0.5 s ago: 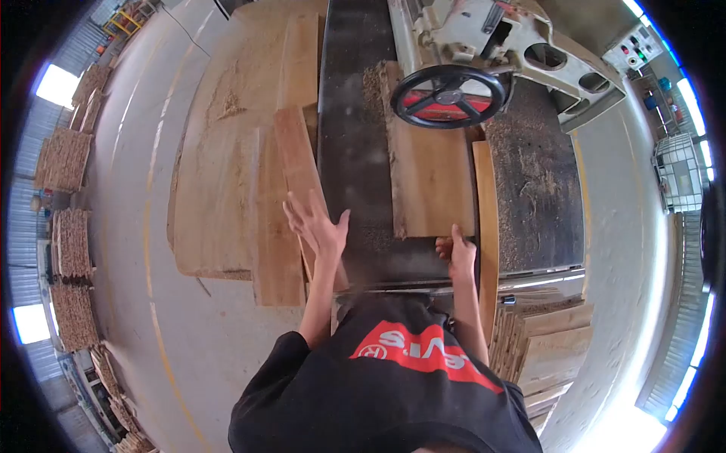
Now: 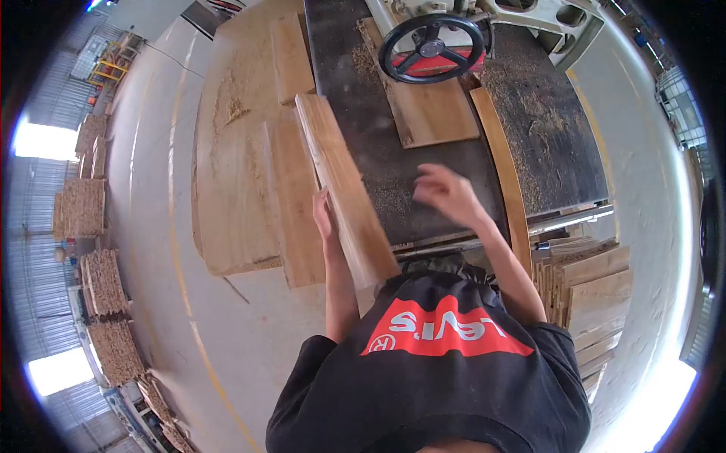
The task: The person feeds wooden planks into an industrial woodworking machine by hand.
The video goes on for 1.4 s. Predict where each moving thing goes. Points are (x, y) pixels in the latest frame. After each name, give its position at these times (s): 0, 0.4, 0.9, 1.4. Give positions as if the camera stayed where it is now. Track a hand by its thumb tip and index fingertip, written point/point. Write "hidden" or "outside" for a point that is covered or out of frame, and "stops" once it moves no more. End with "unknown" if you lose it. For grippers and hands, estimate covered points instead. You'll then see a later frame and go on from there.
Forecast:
narrow reddish wooden plank: (345, 190) (408, 199) (486, 183) (468, 148)
left hand: (323, 186)/(343, 175) (385, 191)/(405, 182) (491, 209)/(474, 192) (477, 167)/(459, 147)
right hand: (426, 192)/(427, 170) (456, 285)/(457, 248) (490, 277)/(478, 282) (481, 221)/(469, 237)

